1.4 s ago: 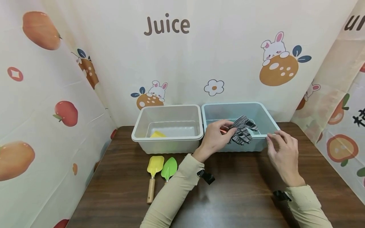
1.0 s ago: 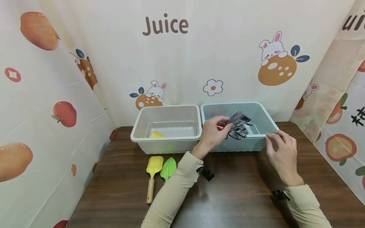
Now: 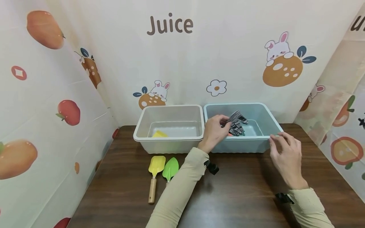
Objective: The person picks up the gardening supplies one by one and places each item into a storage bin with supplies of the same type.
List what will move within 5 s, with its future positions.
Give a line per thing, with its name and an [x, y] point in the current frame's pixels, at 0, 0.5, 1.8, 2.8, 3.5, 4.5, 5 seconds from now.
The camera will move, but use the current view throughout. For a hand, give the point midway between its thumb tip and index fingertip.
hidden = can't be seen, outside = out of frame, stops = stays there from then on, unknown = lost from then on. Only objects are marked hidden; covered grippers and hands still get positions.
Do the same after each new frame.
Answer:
black and gray striped glove: [236, 124] [235, 124] [247, 130] stops
left hand: [232, 121] [231, 121] [212, 127] [191, 134] [181, 136] [166, 140] [162, 142]
right hand: [273, 140] [272, 140] [272, 139] [273, 139] [272, 139] [268, 138] [259, 141]

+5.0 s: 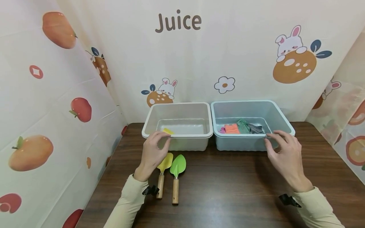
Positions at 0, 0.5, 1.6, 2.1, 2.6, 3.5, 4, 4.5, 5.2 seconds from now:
left hand: [170, 139] [167, 142] [162, 146] [160, 149] [160, 156] [161, 171] [163, 175] [165, 175] [162, 173]
right hand: [269, 139] [263, 140] [246, 138] [236, 139] [226, 138] [211, 139] [208, 139] stops

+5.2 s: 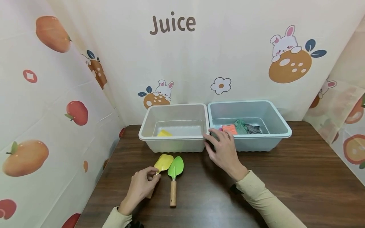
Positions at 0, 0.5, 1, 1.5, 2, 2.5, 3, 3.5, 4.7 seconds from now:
yellow shovel with wooden handle: [157, 174] [151, 169] [152, 167] [154, 167] [153, 167] [154, 167] [155, 166] [155, 165] [155, 161]
left hand: [159, 175] [152, 170] [153, 168] [154, 169] [154, 169] [155, 169] [155, 168] [156, 167] [155, 164]

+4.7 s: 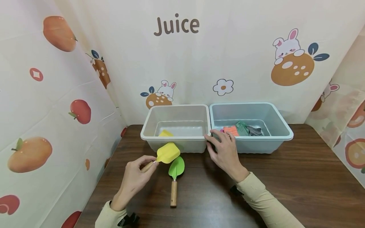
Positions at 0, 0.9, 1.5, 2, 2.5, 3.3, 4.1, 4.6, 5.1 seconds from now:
yellow shovel with wooden handle: [156, 161] [158, 160] [159, 159] [158, 156] [158, 154] [159, 147] [158, 143] [158, 138] [158, 136]
left hand: [157, 163] [158, 163] [158, 162] [158, 159] [158, 156] [159, 149] [159, 144] [158, 141] [158, 138]

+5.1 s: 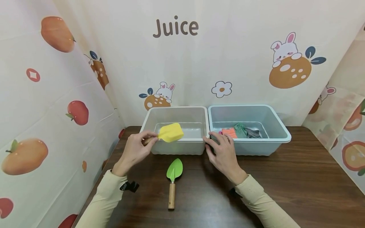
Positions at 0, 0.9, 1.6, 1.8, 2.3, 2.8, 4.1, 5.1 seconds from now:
yellow shovel with wooden handle: [157, 138] [162, 131] [164, 128] [164, 128] [166, 127] [168, 129] [173, 136] [173, 136]
left hand: [157, 139] [163, 132] [165, 129] [165, 129] [166, 128] [168, 130] [166, 131] [162, 133]

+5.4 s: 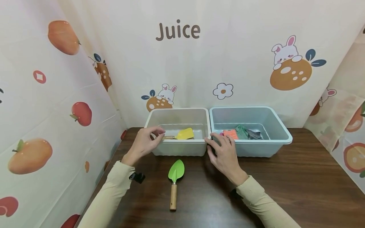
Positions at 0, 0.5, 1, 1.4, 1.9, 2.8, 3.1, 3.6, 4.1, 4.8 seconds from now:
left hand: [164, 135] [165, 141] [164, 146] [166, 151] [168, 162] [169, 170] [167, 171] [170, 175] [175, 179] [174, 181]

